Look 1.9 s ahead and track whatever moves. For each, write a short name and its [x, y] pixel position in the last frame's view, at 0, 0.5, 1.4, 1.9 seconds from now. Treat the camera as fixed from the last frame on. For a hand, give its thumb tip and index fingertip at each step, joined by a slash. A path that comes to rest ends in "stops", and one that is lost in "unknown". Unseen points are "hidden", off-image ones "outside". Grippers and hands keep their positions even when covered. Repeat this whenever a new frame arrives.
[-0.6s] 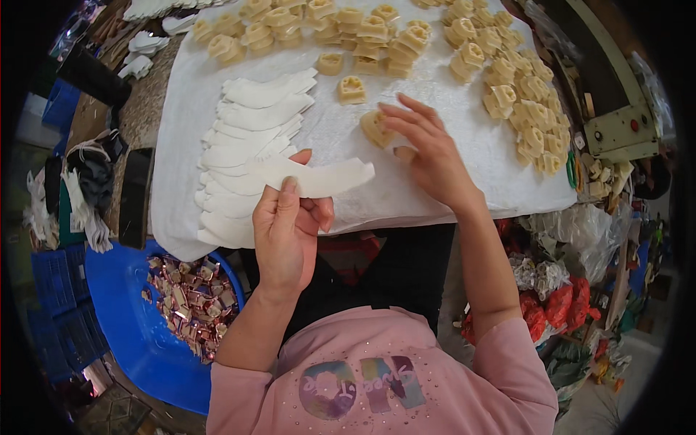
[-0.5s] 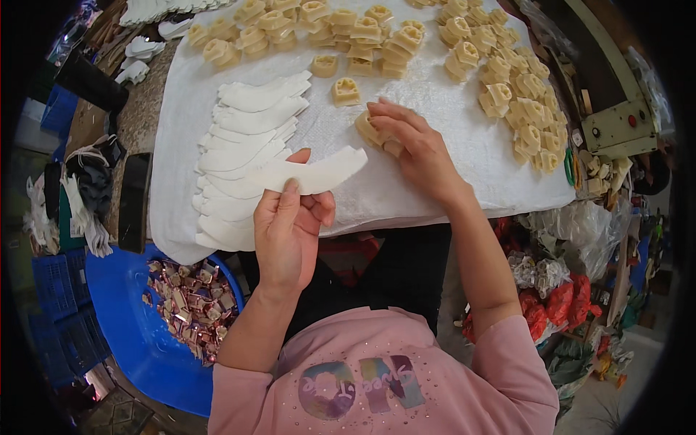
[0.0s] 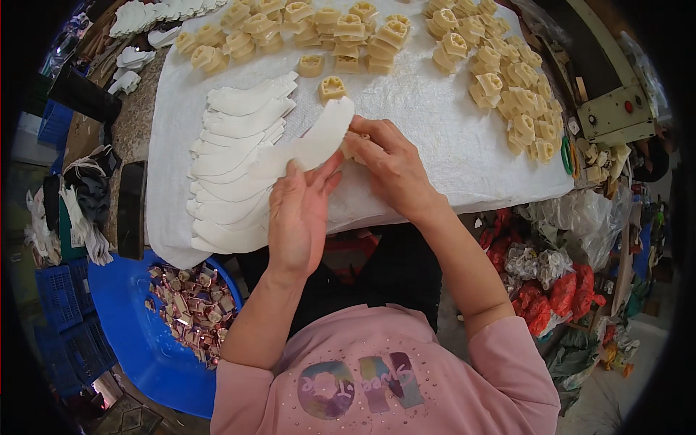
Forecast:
curved white strip: [308, 149] [326, 151] [319, 227] [323, 227]
beige plastic heel block: [353, 142] [393, 110] [358, 246] [354, 232]
left hand: [286, 164]/[317, 140] [320, 158]/[336, 131] [321, 241]/[346, 216] [323, 241]/[344, 216]
right hand: [363, 158]/[349, 137] [392, 123]/[392, 101] [368, 238]/[372, 233] [361, 230]/[367, 220]

